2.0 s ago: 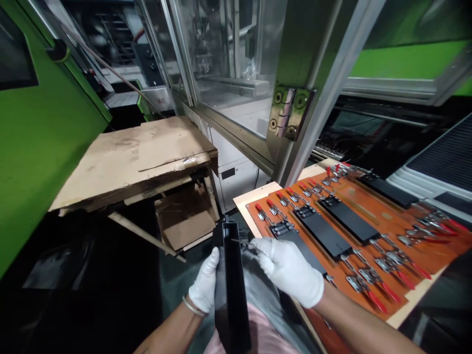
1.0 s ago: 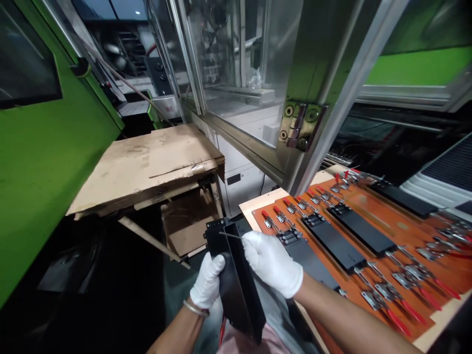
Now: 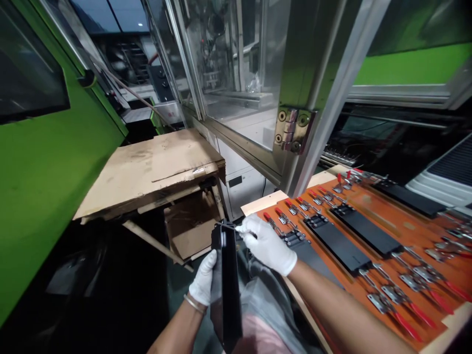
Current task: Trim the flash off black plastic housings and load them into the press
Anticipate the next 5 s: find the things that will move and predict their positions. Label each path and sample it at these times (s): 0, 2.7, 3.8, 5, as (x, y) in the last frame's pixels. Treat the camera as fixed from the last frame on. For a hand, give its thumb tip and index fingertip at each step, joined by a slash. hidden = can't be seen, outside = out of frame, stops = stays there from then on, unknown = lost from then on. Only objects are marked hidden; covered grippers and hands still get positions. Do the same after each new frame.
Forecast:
black plastic housing: (227, 283) (220, 252) (208, 243) (206, 241)
thin metal trimming blade: (236, 228) (237, 277) (242, 276) (245, 272)
left hand: (219, 247)/(228, 252) (209, 232)/(220, 227) (187, 234)/(197, 227) (186, 237)/(194, 226)
right hand: (245, 229)/(244, 237) (249, 282)/(245, 295) (252, 274)/(249, 283) (258, 273)/(251, 276)

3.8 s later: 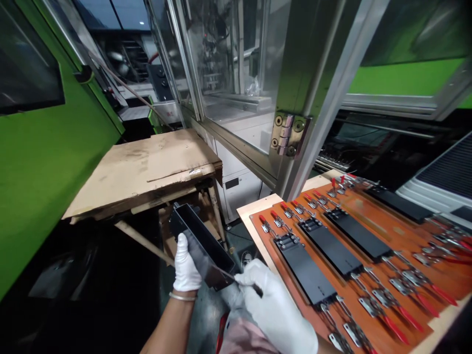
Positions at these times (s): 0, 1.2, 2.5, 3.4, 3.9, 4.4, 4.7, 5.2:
black plastic housing: (202, 246) (201, 244) (231, 262) (217, 247) (214, 245) (214, 244) (229, 252) (246, 280)
thin metal trimming blade: (236, 280) (239, 276) (255, 284) (254, 283) (252, 285) (248, 292) (259, 293) (265, 266)
left hand: (182, 236)/(192, 229) (181, 239)/(188, 228) (220, 237)/(231, 241) (194, 228)/(207, 225) (192, 230)/(204, 226) (194, 228)/(206, 224) (212, 227)/(224, 228) (238, 241)/(243, 250)
right hand: (246, 278)/(243, 288) (252, 277)/(244, 280) (270, 288)/(260, 298) (263, 288)/(257, 295) (263, 288)/(255, 291) (262, 291)/(252, 293) (272, 294)/(266, 307) (279, 269)/(265, 276)

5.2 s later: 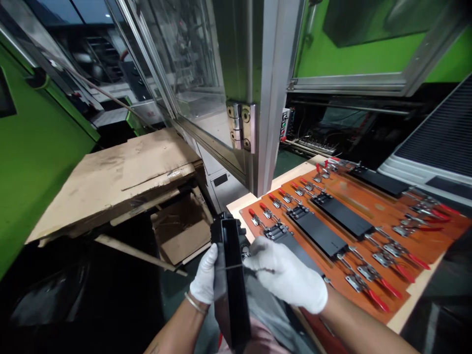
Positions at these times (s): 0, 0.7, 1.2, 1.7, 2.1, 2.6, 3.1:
black plastic housing: (230, 280) (217, 281) (226, 276) (226, 271) (224, 263) (226, 261) (229, 254)
thin metal trimming blade: (246, 265) (244, 235) (241, 264) (231, 241) (219, 250) (221, 252) hidden
left hand: (220, 242)/(227, 250) (220, 250)/(229, 270) (215, 255)/(227, 250) (213, 243)/(220, 242) (215, 245)/(219, 245) (217, 243)/(220, 236) (218, 239)/(220, 229)
right hand: (260, 266)/(246, 276) (240, 247)/(233, 231) (241, 254)/(233, 245) (235, 241)/(230, 247) (227, 249)/(223, 260) (230, 254)/(226, 258) unknown

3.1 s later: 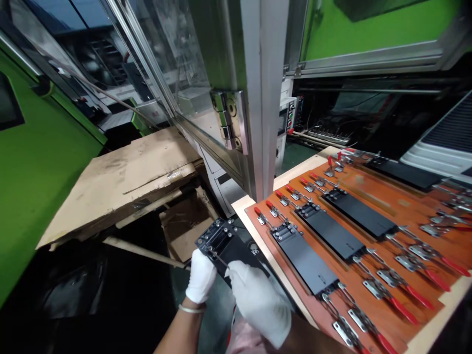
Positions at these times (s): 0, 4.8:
black plastic housing: (232, 259) (189, 270)
left hand: (220, 243)/(223, 231) (172, 255)/(179, 248)

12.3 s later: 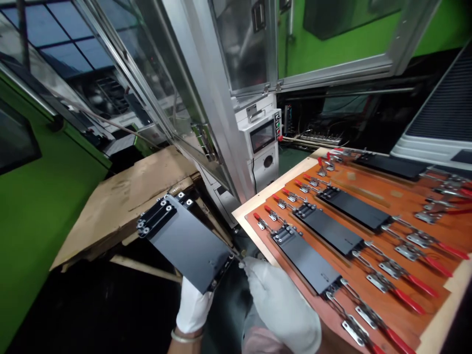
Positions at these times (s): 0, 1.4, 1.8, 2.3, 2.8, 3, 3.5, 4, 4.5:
black plastic housing: (186, 243) (202, 244) (221, 252) (229, 252) (235, 252) (236, 251) (236, 249) (241, 252) (243, 251)
thin metal trimming blade: hidden (249, 270) (252, 283) (254, 278) (262, 268) (262, 279) (266, 270) (257, 282) (262, 279)
left hand: (214, 272)/(215, 258) (212, 268)/(209, 277) (222, 276)/(207, 286) unknown

